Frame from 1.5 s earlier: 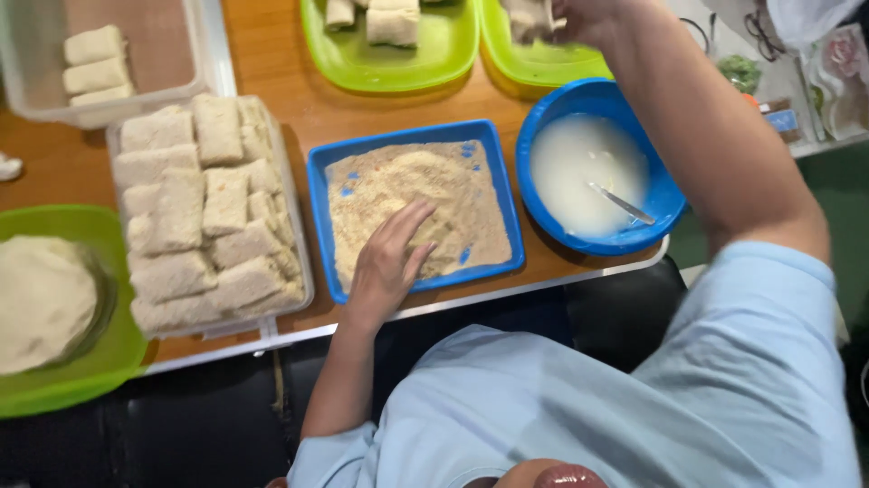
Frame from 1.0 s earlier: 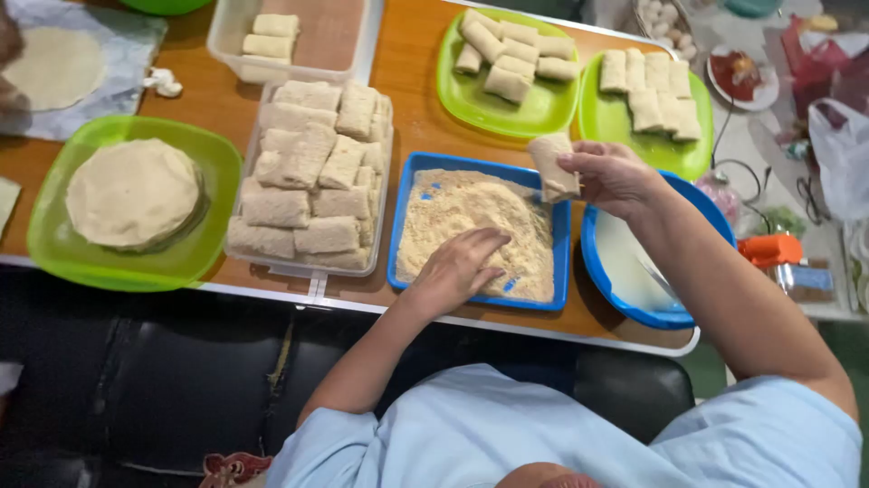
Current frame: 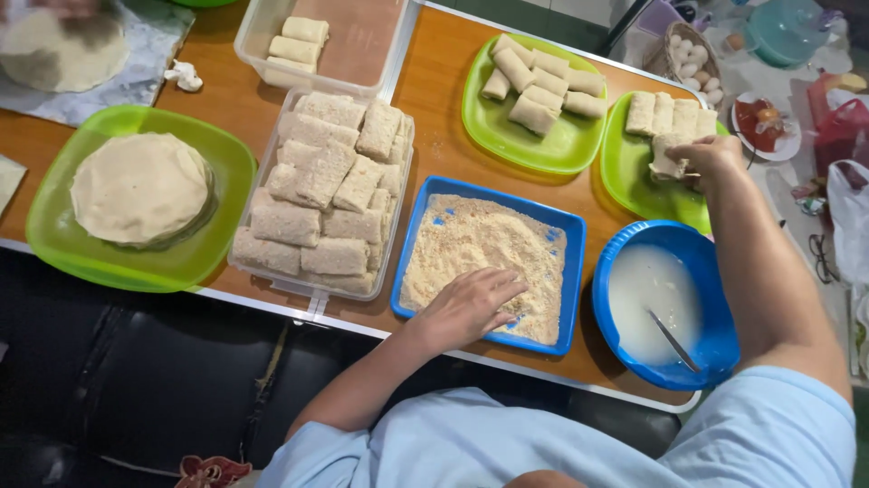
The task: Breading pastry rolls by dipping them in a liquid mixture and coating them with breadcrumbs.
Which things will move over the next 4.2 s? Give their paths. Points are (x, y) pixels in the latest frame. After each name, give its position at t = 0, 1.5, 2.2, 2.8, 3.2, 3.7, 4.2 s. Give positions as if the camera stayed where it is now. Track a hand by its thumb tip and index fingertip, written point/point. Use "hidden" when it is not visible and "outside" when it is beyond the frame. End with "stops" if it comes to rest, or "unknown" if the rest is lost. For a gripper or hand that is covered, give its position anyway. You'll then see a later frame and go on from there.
breaded pastry roll: (668, 156) (655, 149) (649, 172) stops
left hand: (511, 322)/(525, 285) (520, 320)/(535, 284) (503, 283)/(496, 281) (487, 277)/(493, 250) (492, 285)/(501, 257) (500, 289)/(503, 255) (511, 298)/(518, 278)
right hand: (666, 154)/(686, 147) (664, 141)/(669, 134) (548, 304)/(550, 301) (511, 297)/(507, 269) (494, 301)/(500, 266) (497, 294)/(505, 261) (508, 287)/(515, 262)

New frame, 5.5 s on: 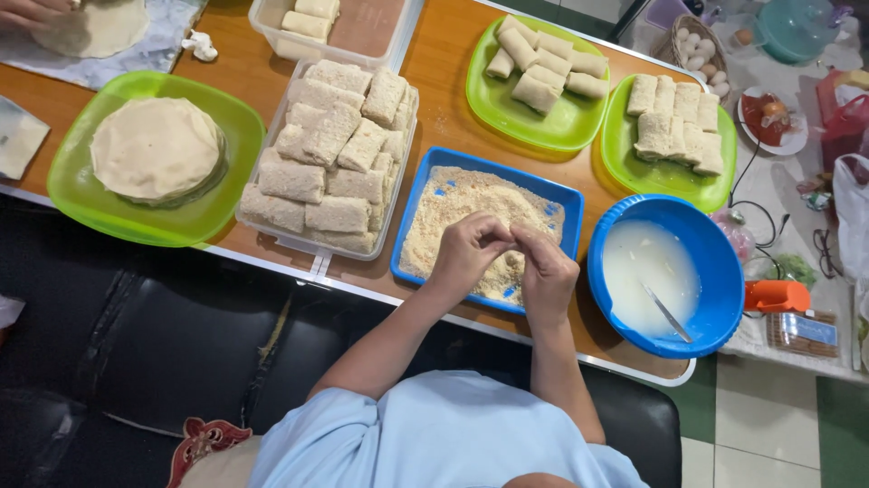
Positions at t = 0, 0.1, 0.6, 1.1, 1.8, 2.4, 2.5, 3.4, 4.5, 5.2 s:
left hand: (513, 244)/(509, 239) (516, 245)/(509, 241) (493, 234)/(513, 208) (512, 220)/(527, 205) (517, 238)/(527, 224) (520, 251)/(518, 242) (520, 250)/(519, 241) (511, 246)/(510, 247) (526, 234)/(511, 240) (503, 222)/(515, 197)
right hand: (522, 240)/(516, 228) (521, 240)/(517, 229) (524, 239)/(521, 222) (500, 240)/(514, 199) (521, 235)/(525, 208) (521, 245)/(522, 239) (524, 243)/(522, 235) (534, 243)/(528, 247) (537, 235)/(530, 211) (498, 252)/(514, 202)

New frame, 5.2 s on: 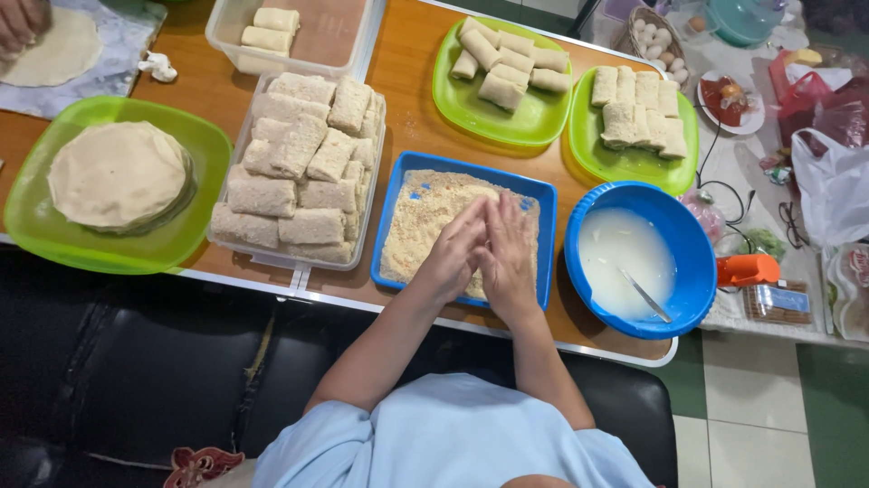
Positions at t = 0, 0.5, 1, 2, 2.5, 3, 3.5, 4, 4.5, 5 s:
left hand: (480, 222)/(491, 198) (472, 207)/(480, 190) (480, 215)/(494, 193) (517, 249)/(521, 209) (493, 235)/(506, 213) (487, 226)/(490, 199) (477, 234)/(482, 205) (473, 242)/(481, 215) (472, 244)/(479, 218) (482, 237)/(487, 212)
right hand: (477, 251)/(489, 202) (467, 262)/(477, 204) (483, 240)/(494, 200) (503, 237)/(496, 230) (504, 232)/(500, 223) (500, 243)/(492, 216) (514, 243)/(506, 222) (509, 248)/(507, 228) stops

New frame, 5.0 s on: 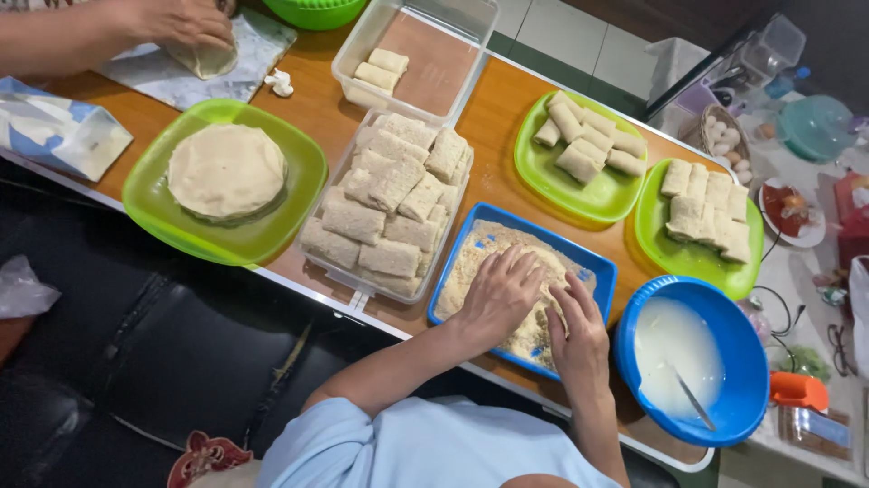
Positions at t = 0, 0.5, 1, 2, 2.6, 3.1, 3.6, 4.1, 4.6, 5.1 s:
left hand: (530, 289)/(539, 267) (519, 293)/(536, 268) (532, 304)/(535, 270) (522, 292)/(521, 259) (520, 287)/(517, 258) (539, 296)/(543, 265) (539, 296)/(551, 267) (536, 260)/(556, 260) (549, 276)/(544, 237) (571, 301)/(564, 280)
right hand: (550, 308)/(553, 287) (562, 331)/(574, 306) (565, 327)/(572, 304) (566, 305)/(571, 286) (565, 307)/(569, 288) (558, 320)/(567, 320) (549, 315)/(548, 302) (525, 325)/(548, 270) (548, 315)/(566, 281) (557, 326)/(569, 300)

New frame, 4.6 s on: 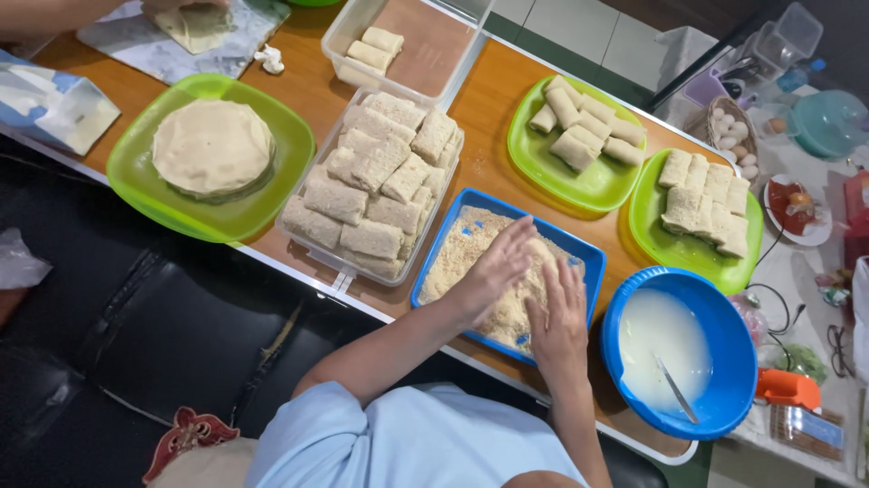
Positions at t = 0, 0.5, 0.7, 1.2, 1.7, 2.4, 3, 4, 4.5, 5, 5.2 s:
left hand: (529, 257)/(528, 219) (549, 284)/(543, 262) (599, 299)/(603, 279) outside/(830, 366) (820, 475)/(862, 373) (513, 278)/(551, 250) (505, 269)/(539, 246) (511, 289)/(526, 266) (507, 282)/(523, 265) stops
right hand: (527, 298)/(547, 264) (536, 309)/(549, 283) (545, 318)/(552, 296) (537, 319)/(552, 292) (565, 306)/(567, 283) (529, 304)/(539, 308) (538, 298)/(540, 282) (634, 205)/(631, 198) (572, 158)/(586, 131) (567, 164)/(576, 144) (562, 158)/(571, 144)

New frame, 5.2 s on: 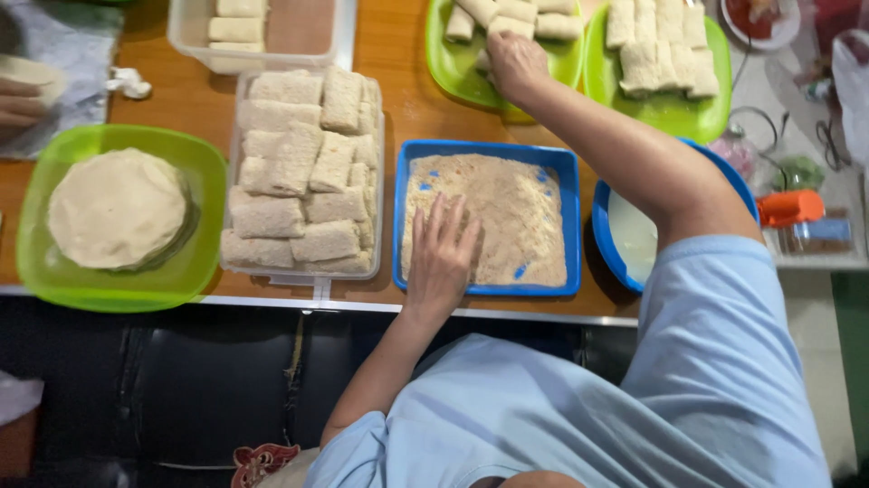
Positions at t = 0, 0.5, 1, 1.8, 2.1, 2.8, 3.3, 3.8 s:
plain pastry roll: (489, 61) (507, 59) (490, 217) (546, 227) (549, 231) (557, 226) stops
metal spoon: (678, 276) (678, 276) (672, 274) (665, 273) (664, 271) (697, 259) (696, 271) (682, 271)
left hand: (470, 243)/(476, 217) (472, 238)/(476, 216) (493, 228)/(484, 183) (504, 226)/(510, 209) (503, 227)/(508, 214) (508, 227)/(512, 210) stops
right hand: (489, 72)/(494, 52) (507, 76)/(510, 62) (503, 225)/(480, 176) (676, 291)/(691, 278) (663, 289)/(676, 278) (719, 276)/(714, 275) (719, 291)/(718, 291) (712, 291)/(706, 289)

